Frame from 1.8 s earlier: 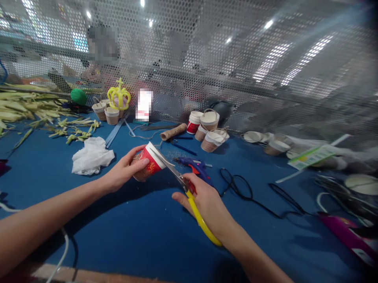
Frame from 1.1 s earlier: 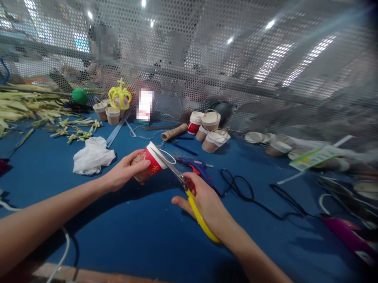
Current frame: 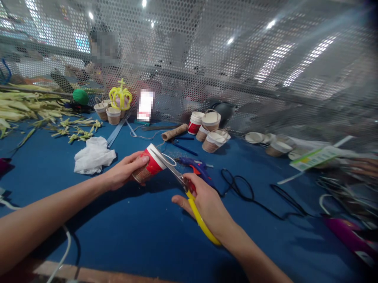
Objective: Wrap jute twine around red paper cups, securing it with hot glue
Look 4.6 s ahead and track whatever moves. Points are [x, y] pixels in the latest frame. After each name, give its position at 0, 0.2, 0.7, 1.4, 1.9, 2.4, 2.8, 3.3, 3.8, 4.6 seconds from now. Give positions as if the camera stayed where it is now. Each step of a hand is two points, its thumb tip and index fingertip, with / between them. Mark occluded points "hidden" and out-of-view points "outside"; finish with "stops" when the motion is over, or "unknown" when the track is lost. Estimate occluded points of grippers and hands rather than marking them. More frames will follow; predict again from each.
red paper cup partly wrapped in twine: [149, 164] [150, 163] [150, 165] [149, 163] [150, 166] [149, 164] [151, 168] [150, 168] [149, 167] [138, 153]
scissors with red and yellow handles: [188, 189] [188, 189] [188, 189] [190, 191] [189, 190] [190, 191] [189, 190] [189, 192] [189, 193] [199, 192]
left hand: [149, 157]/[156, 156] [149, 157]/[155, 155] [149, 157]/[156, 157] [146, 154]/[154, 157] [152, 162]/[156, 160] [147, 156]/[155, 156] [152, 163]/[157, 159] [151, 161]/[158, 166] [150, 163]/[156, 165] [132, 140]/[149, 153]
right hand: [171, 195]/[179, 180] [173, 192]/[180, 182] [172, 196]/[180, 179] [174, 189]/[181, 183] [173, 194]/[181, 181] [174, 191]/[181, 183] [172, 195]/[180, 183] [173, 191]/[180, 184] [174, 193]/[179, 187] [186, 193]/[192, 191]

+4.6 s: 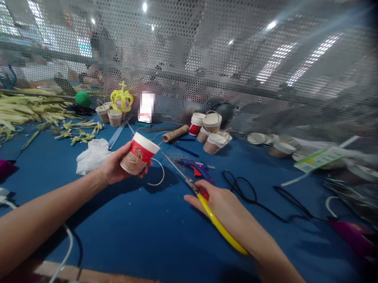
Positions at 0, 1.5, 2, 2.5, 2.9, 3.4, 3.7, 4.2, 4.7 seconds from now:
red paper cup partly wrapped in twine: [139, 155] [144, 151] [145, 153] [151, 160] [154, 168] [151, 162] [153, 165] [158, 175] [163, 182]
scissors with red and yellow handles: [200, 194] [232, 218] stops
white paper rim strip: [164, 175] [161, 229] hidden hidden hidden hidden hidden hidden hidden
left hand: [133, 142]/[150, 155] [143, 152]/[142, 144] [145, 154]/[144, 146] [152, 169]/[152, 152] [158, 183]/[157, 158] [149, 168]/[151, 152] [150, 170]/[153, 156] [160, 193]/[161, 162] [158, 173]/[168, 182]
right hand: [187, 194]/[193, 192] [187, 212]/[197, 223] unknown

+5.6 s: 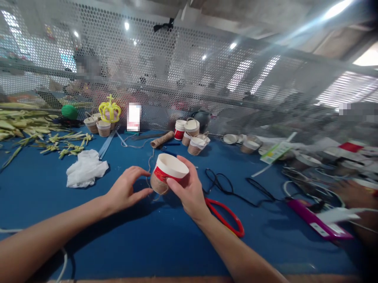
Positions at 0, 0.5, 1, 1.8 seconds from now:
red paper cup partly wrapped in twine: [167, 175] [155, 174] [151, 173] [150, 171]
left hand: [151, 189]/[151, 177] [155, 193]/[151, 170] [154, 192]/[148, 169] [152, 189]/[146, 165]
right hand: [168, 178]/[178, 158] [157, 191]/[164, 163] [152, 191]/[153, 181] [154, 191]/[151, 174]

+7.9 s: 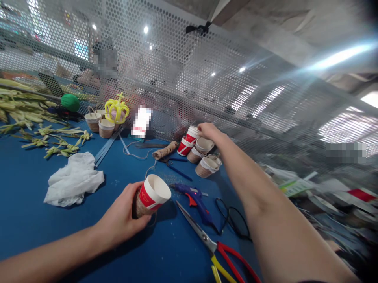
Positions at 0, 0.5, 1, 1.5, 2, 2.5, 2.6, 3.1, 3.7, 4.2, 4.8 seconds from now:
red paper cup partly wrapped in twine: [151, 197] [151, 196] [149, 190] [158, 204] [165, 210] [186, 202] [181, 202] [157, 199] [155, 202] [161, 216] [154, 226]
left hand: [149, 213]/[149, 186] [148, 213]/[149, 185] [151, 210]/[148, 184] [160, 228]/[158, 195] [157, 229]/[156, 182] [143, 193]/[138, 194] [153, 210]/[150, 191] [156, 221]/[158, 200] [163, 232]/[166, 201] [155, 231]/[154, 211] [152, 239]/[153, 235]

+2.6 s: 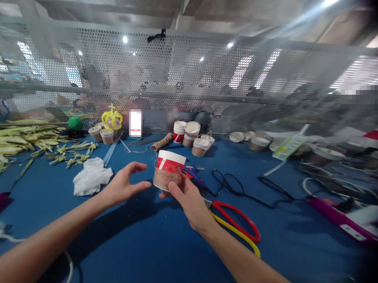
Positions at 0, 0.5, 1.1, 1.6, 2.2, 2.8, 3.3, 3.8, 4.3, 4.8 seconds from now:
red paper cup partly wrapped in twine: [168, 171] [152, 174] [149, 175] [158, 186] [154, 194] [152, 191] [149, 188] stops
blue hot glue gun: [194, 175] [194, 175] [194, 175] [194, 175] [192, 173] [203, 161] [189, 189] [187, 192] [185, 194] [187, 188]
left hand: [150, 181]/[148, 172] [152, 187]/[155, 177] [155, 190]/[159, 174] [153, 195]/[153, 185] [153, 201]/[156, 202] [152, 196]/[156, 195] [147, 193]/[153, 190] stops
right hand: [168, 181]/[166, 173] [163, 185]/[159, 173] [164, 190]/[161, 174] [158, 202]/[158, 177] [192, 178]/[196, 181] [190, 168]/[191, 175] [180, 198]/[190, 210] [179, 199]/[181, 204] [178, 200]/[178, 203] [180, 197]/[182, 203]

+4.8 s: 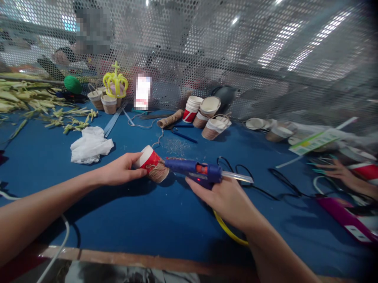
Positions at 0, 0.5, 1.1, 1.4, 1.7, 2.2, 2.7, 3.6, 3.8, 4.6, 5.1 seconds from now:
blue hot glue gun: [197, 170] [197, 173] [199, 169] [198, 166] [198, 167] [195, 175] [193, 176] [198, 165] [198, 164] [209, 158] [215, 145]
left hand: [151, 171]/[157, 165] [150, 174]/[158, 163] [149, 175]/[157, 162] [148, 174]/[157, 162] [147, 175]/[157, 162] [150, 173]/[156, 160] [149, 173]/[156, 160] [149, 174]/[157, 160] [149, 174]/[157, 160] [150, 173]/[156, 159] [150, 171]/[154, 157]
right hand: [188, 178]/[188, 184] [189, 178]/[191, 185] [189, 177]/[204, 197] [188, 176]/[203, 192] [189, 176]/[203, 193] [188, 180]/[188, 184] [187, 180]/[185, 181] [188, 173]/[203, 188] [188, 174]/[204, 191] [197, 171]/[197, 173] [208, 145]/[208, 156]

